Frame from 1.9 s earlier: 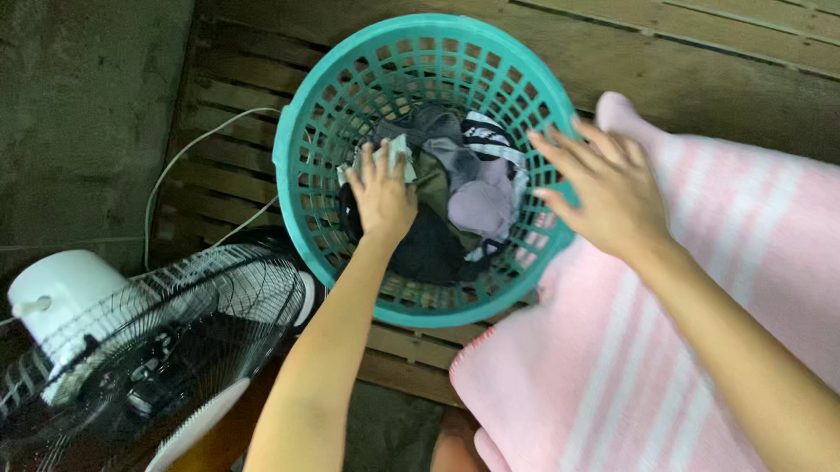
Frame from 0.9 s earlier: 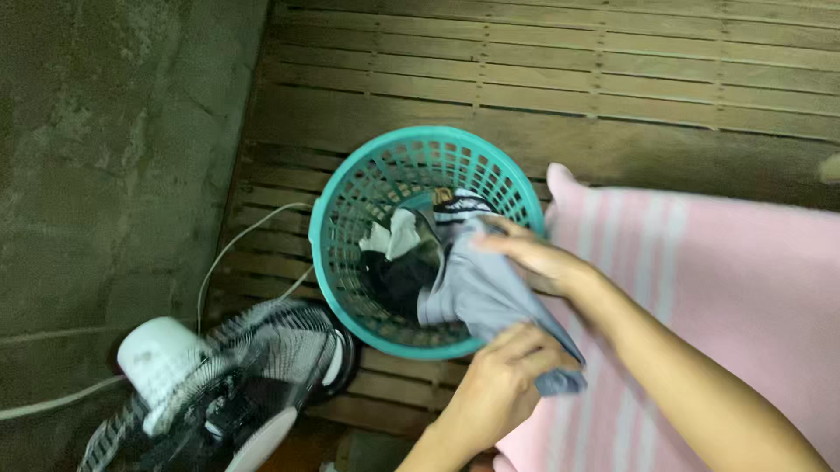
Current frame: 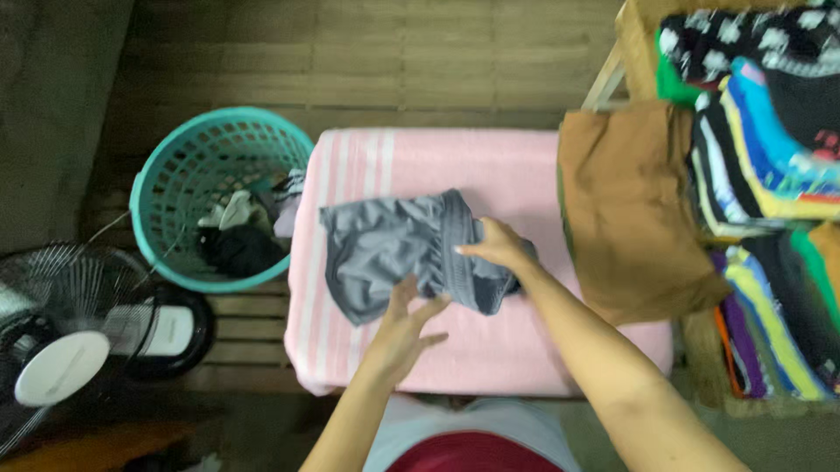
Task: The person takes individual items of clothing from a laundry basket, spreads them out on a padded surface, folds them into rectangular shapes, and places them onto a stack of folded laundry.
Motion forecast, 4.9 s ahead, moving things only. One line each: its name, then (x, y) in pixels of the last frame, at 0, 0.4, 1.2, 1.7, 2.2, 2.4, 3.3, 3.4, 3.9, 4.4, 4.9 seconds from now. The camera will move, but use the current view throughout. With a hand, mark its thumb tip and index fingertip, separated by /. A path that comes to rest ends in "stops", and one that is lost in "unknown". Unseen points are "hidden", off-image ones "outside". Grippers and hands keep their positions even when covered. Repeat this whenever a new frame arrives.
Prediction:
gray shorts: (417, 256) (479, 250) (496, 196) (484, 220) (502, 170) (510, 55) (509, 139) (489, 190) (460, 247) (462, 220) (464, 224)
left hand: (440, 300)/(409, 279) (399, 237)/(425, 232) (402, 207)/(414, 188) (388, 305)/(390, 292) (374, 159)/(413, 122) (373, 146)/(424, 89) (361, 218)/(369, 214) (372, 272)/(376, 268) (387, 338)/(379, 306) (390, 175)/(385, 169) (384, 191)/(385, 182)
right hand: (455, 249)/(471, 221) (531, 232)/(517, 224) (536, 253)/(551, 243) (531, 307)/(535, 298) (601, 195)/(591, 151) (616, 185)/(596, 137) (603, 213)/(585, 188) (564, 272)/(550, 246) (520, 329)/(535, 302) (511, 190)/(518, 180) (511, 188)/(516, 176)

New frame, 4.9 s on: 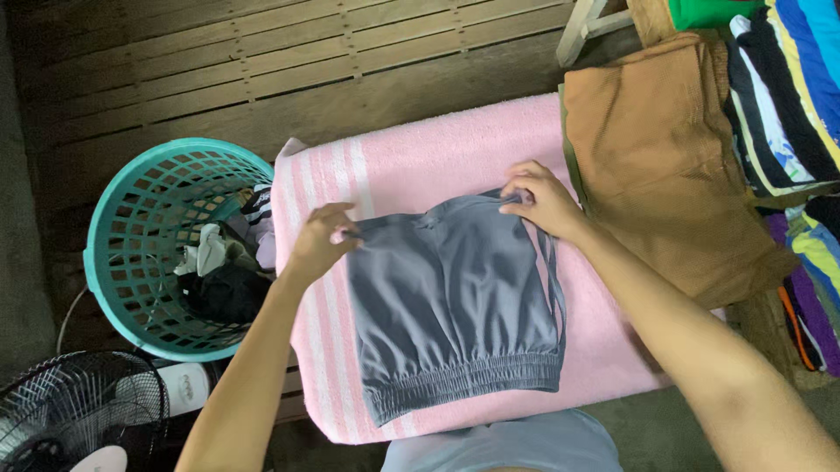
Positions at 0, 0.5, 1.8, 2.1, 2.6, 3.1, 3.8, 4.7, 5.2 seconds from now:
gray shorts: (454, 304) (454, 200) (458, 330) (454, 320) (461, 287) (448, 296) (449, 269) (460, 310) (470, 296)
left hand: (358, 244)/(356, 234) (298, 221)/(285, 208) (438, 325)/(442, 308) (507, 339)/(538, 259) (433, 363)/(449, 340) (386, 432)/(396, 401) (355, 266)/(344, 248) (381, 343)/(345, 338) (407, 277)/(390, 270)
right hand: (502, 210)/(506, 194) (613, 191)/(606, 174) (535, 238)/(573, 255) (527, 165)/(521, 167) (477, 305)/(463, 262) (577, 411)/(516, 364) (521, 231)/(531, 217) (536, 316)/(571, 298) (539, 273)/(556, 264)

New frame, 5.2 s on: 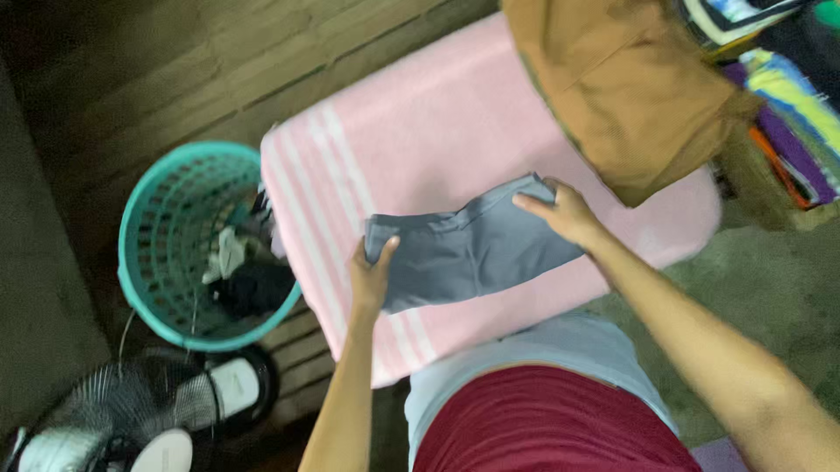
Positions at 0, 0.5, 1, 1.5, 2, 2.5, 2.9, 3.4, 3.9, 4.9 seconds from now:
gray shorts: (470, 246) (618, 92) (615, 83) (592, 60) hidden hidden hidden (600, 45) stops
lavender sleeveless top: (277, 240) (277, 240) (277, 240) (277, 240) (277, 240) (223, 216) (115, 201) (181, 283) (282, 349) (502, 269)
left hand: (398, 232)/(385, 234) outside (645, 21)/outside (591, 48)/outside (275, 208)/(233, 178) (284, 228)/(257, 217) (206, 220)/(203, 219) (280, 284)/(246, 274) (349, 294)/(333, 256) (600, 288)/(625, 291)
right hand: (519, 200)/(536, 191) (724, 118)/(728, 116) (599, 86)/(646, 21) (551, 94)/(604, 26) (262, 189)/(227, 143) (202, 185)/(190, 183) (207, 183)/(206, 178) (315, 250)/(303, 254) (492, 260)/(478, 254) (409, 221)/(412, 193)

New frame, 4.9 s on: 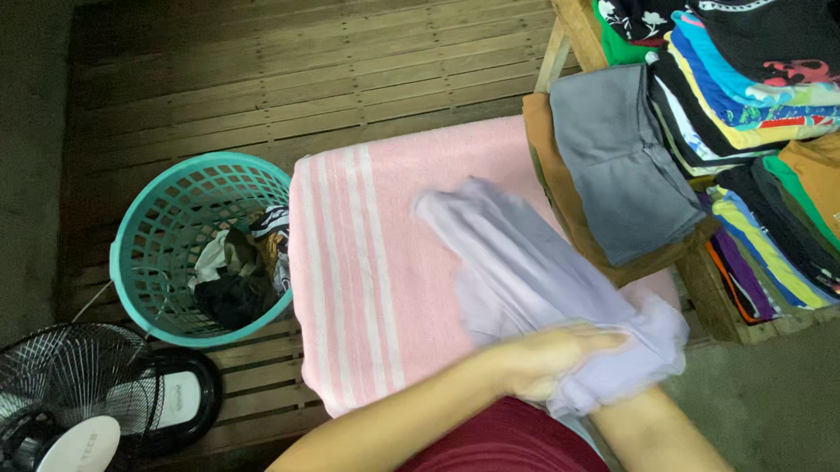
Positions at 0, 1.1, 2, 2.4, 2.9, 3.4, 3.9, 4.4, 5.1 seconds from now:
lavender sleeveless top: (551, 295) (449, 172) (450, 250) (437, 234) (442, 236) (450, 241) (443, 261) (394, 94) (427, 244)
left hand: (617, 341)/(635, 350) (325, 163)/(337, 140) (178, 218)/(196, 180) (303, 233)/(289, 226) (393, 220)/(367, 192) (267, 269)/(273, 274) (258, 294)/(277, 286) (40, 110)/(102, 93) (393, 303)/(374, 289)
right hand: (461, 241)/(466, 220) (566, 147)/(537, 103) (655, 169)/(644, 135) (531, 214)/(548, 198) (500, 239)/(522, 233) (574, 288)/(574, 277) (561, 273)/(551, 255) (659, 55)/(652, 28) (560, 320)/(554, 305)

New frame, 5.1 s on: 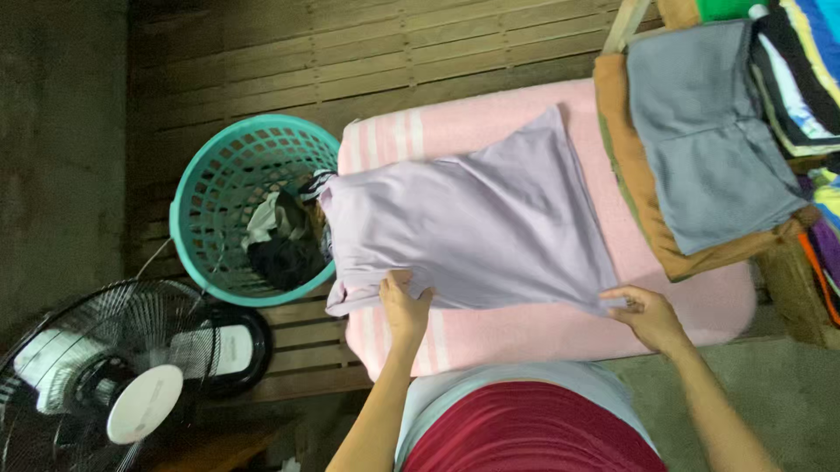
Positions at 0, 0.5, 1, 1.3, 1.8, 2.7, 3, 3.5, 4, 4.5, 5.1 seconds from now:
lavender sleeveless top: (466, 229) (465, 224) (479, 57) (483, 94) (494, 40) (490, 227) (492, 211) (503, 249) (511, 221) (500, 220) (486, 212)
left hand: (429, 289)/(410, 275) (422, 302)/(424, 281) (280, 31)/outside (268, 25)/(242, 3) (310, 49)/(304, 23) (468, 272)/(466, 247) (474, 255)/(456, 212) (437, 173)/(428, 154) (440, 147)/(424, 140) (397, 158)/(374, 134) (331, 263)/(325, 253)
right hand: (609, 316)/(603, 299) (604, 303)/(599, 287) outside outside outside (580, 252)/(581, 226) (554, 237)/(571, 193) (573, 111)/(574, 116) (572, 94)/(569, 76) (541, 147)/(553, 107) (453, 230)/(458, 189)

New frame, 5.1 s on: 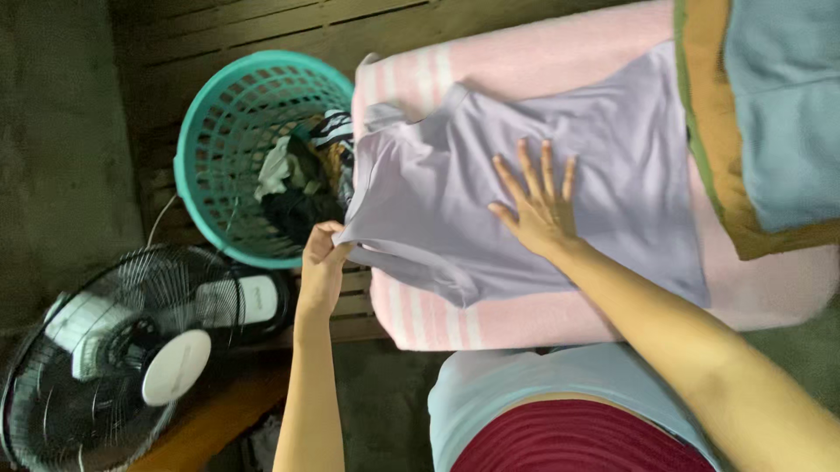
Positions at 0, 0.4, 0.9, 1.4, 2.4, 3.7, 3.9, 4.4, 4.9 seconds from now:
lavender sleeveless top: (532, 190) (521, 199) (521, 207) (524, 214) (521, 216) (497, 206) (505, 203) (546, 222) (526, 216)
left hand: (352, 245)/(344, 234) (344, 293)/(331, 279) (332, 279)/(350, 280) (326, 259)/(329, 266) (337, 226)/(322, 224) (374, 289)/(354, 269) (370, 317)/(355, 285) (355, 310)/(349, 291) (380, 314)/(358, 287)
right hand: (490, 207)/(497, 157) (466, 291)/(465, 226) (475, 322)/(461, 300) (477, 340)/(471, 329) (462, 297)/(456, 272) (610, 285)/(625, 229) (684, 322)/(691, 290) (722, 332)/(729, 317) (718, 322)/(724, 301)

